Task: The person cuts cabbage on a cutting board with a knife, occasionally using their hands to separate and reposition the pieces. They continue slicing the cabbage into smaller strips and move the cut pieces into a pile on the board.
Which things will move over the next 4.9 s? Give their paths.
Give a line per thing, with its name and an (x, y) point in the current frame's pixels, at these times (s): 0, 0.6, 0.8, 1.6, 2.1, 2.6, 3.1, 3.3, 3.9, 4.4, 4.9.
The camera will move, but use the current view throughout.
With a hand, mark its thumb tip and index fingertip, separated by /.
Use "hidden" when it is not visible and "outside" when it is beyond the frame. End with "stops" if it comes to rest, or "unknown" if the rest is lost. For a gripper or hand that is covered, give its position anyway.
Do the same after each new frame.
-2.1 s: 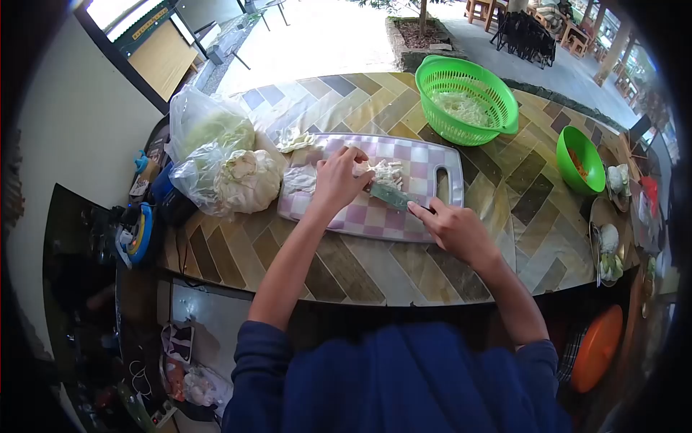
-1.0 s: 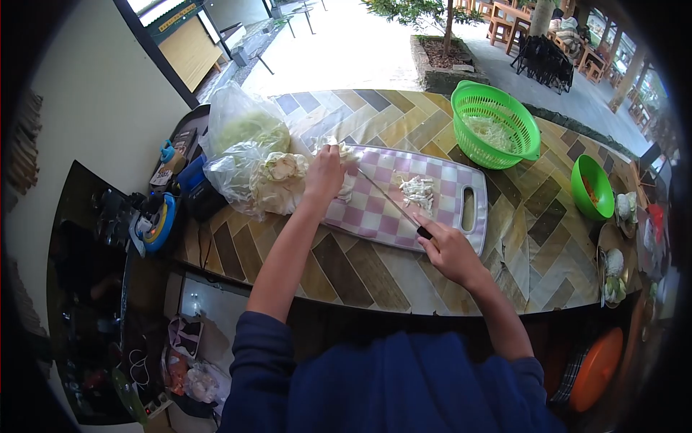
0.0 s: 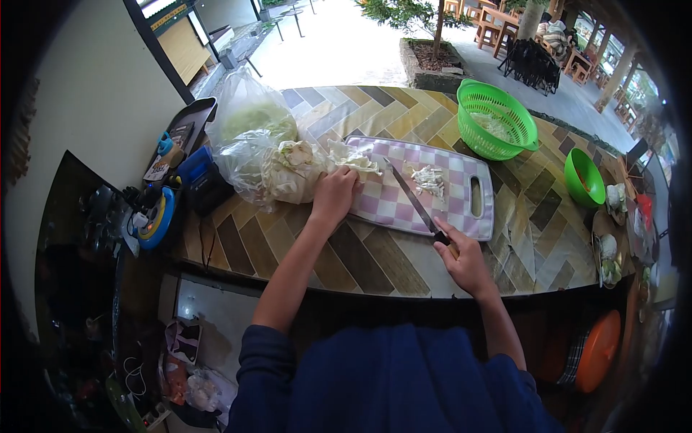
kitchen knife: (416, 202) (434, 215) (441, 212) (432, 207) (413, 197) (433, 191) (452, 201) (434, 213) (438, 207) (424, 204) (433, 203)
broad white cabbage leaf piece: (351, 184) (371, 169) (391, 171) (411, 185) (409, 182) (411, 184) (407, 174) (396, 184) (417, 192) stops
left hand: (360, 186)/(354, 180) (356, 157)/(359, 159) (385, 168)/(388, 160) (402, 200)/(399, 194) (401, 198)/(399, 194) (384, 184)/(387, 176) (406, 173)/(403, 163) (396, 170)/(394, 159) (415, 207)/(416, 198) stops
right hand: (438, 246)/(438, 219) (447, 259)/(450, 234) (448, 259)/(451, 234) (454, 249)/(448, 219) (436, 242)/(427, 208) (449, 227)/(446, 199) (468, 243)/(468, 215) (453, 248)/(450, 220) (456, 247)/(453, 216) (444, 255)/(436, 218) (450, 239)/(445, 211)

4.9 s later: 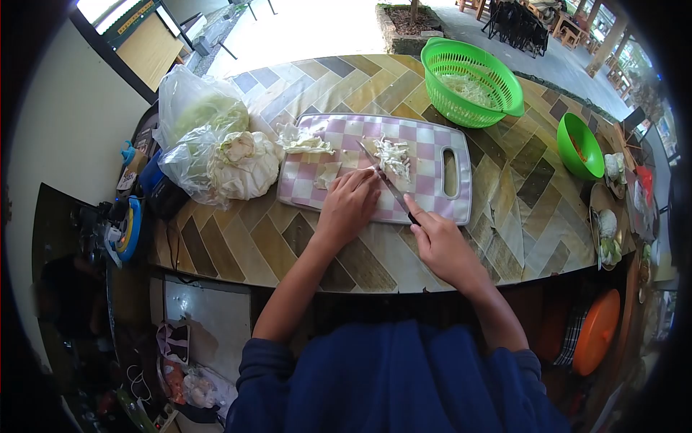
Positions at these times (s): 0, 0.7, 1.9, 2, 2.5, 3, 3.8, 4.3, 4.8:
kitchen knife: (393, 187) (386, 167) (384, 186) (383, 186) (383, 165) (383, 182) (379, 180) (383, 163) (386, 179)
right hand: (414, 228)/(408, 195) (408, 206)/(401, 173) (405, 232)/(399, 197) (406, 239)/(397, 201) (404, 203)/(397, 171) (408, 228)/(396, 195) (400, 232)/(392, 195) (403, 200)/(396, 167) (408, 228)/(395, 192)

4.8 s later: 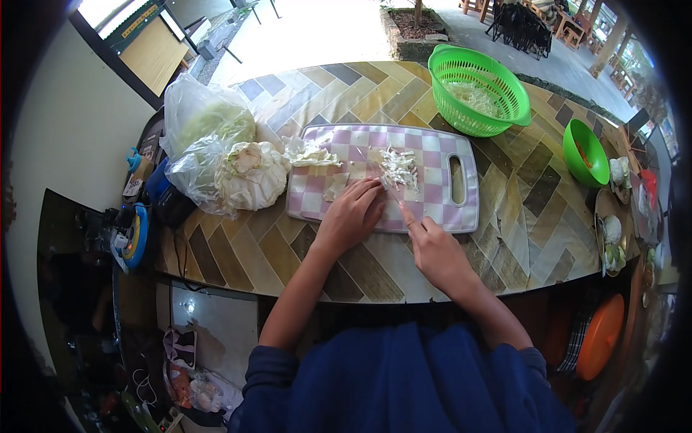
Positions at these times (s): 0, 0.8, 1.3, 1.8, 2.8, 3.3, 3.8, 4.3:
kitchen knife: (394, 191) (391, 191) (385, 177) (391, 192) (381, 185) (387, 192) (386, 178) (386, 190)
right hand: (416, 240)/(403, 204) (408, 246)/(402, 207) (405, 213)/(397, 182) (408, 239)/(398, 207) (400, 240)/(392, 199) (408, 230)/(400, 196) (401, 219)/(394, 187) (402, 235)/(398, 202)

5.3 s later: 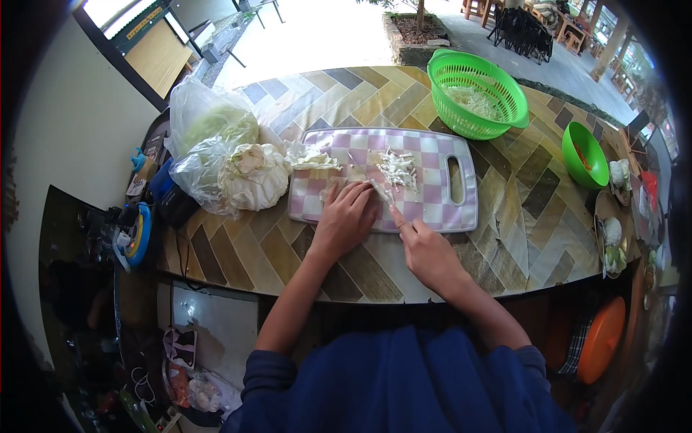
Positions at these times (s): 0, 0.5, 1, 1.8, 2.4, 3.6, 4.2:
kitchen knife: (384, 195) (379, 182) (386, 196) (388, 179) (373, 183) (373, 176) (379, 194)
right hand: (409, 242)/(394, 207) (399, 219)/(394, 185) (407, 241)/(395, 206) (406, 225)/(401, 191) (391, 234)/(385, 196) (392, 215)/(385, 181) (396, 238)/(391, 203)

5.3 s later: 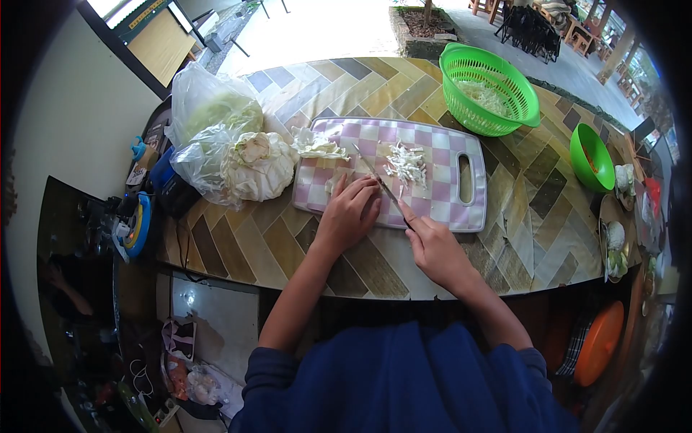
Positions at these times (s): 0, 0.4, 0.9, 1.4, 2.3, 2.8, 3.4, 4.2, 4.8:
kitchen knife: (386, 188) (381, 177) (384, 189) (378, 176) (372, 175) (381, 189) (372, 183) (438, 155) (408, 175)
left hand: (376, 202)/(377, 188) (376, 201)/(376, 189) (375, 201)/(377, 188) (374, 202)/(374, 189) (373, 202)/(373, 190) (374, 198)/(374, 191) (372, 200)/(371, 193) (396, 159)/(401, 150) (342, 161)/(337, 157)
right hand: (409, 234)/(401, 201) (405, 230)/(394, 191) (403, 233)/(399, 198) (398, 223)/(390, 188) (394, 224)/(384, 187) (402, 235)/(398, 199) (399, 235)/(385, 197) (456, 201)/(454, 166) (431, 217)/(425, 186)

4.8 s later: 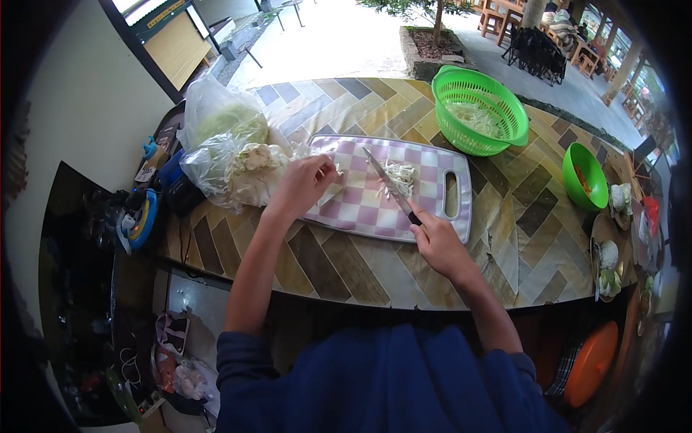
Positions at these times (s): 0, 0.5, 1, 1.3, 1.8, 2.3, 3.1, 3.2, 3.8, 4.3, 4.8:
kitchen knife: (394, 189) (394, 192) (396, 192) (383, 208) (376, 199) (380, 209) (377, 206) (378, 207) (376, 190) (370, 200) (387, 187)
small flat cabbage piece: (329, 192) (359, 193) (374, 196) stops
left hand: (333, 174)/(330, 170) (355, 199)/(355, 193) (371, 210)/(371, 196) (374, 219)/(373, 200) (373, 219)/(372, 201) (372, 220)/(371, 201) (371, 221)/(370, 201) (372, 220)/(371, 200) (368, 219)/(368, 200) (368, 219)/(368, 202) (362, 204)/(359, 198)
right hand: (413, 229)/(409, 200) (416, 236)/(413, 207) (413, 233)/(413, 201) (400, 254)/(397, 218) (392, 246)/(385, 209) (395, 259)/(391, 223) (395, 247)/(390, 214) (397, 252)/(391, 218) (392, 225)/(389, 193) (388, 255)/(380, 216) (399, 225)/(399, 192)

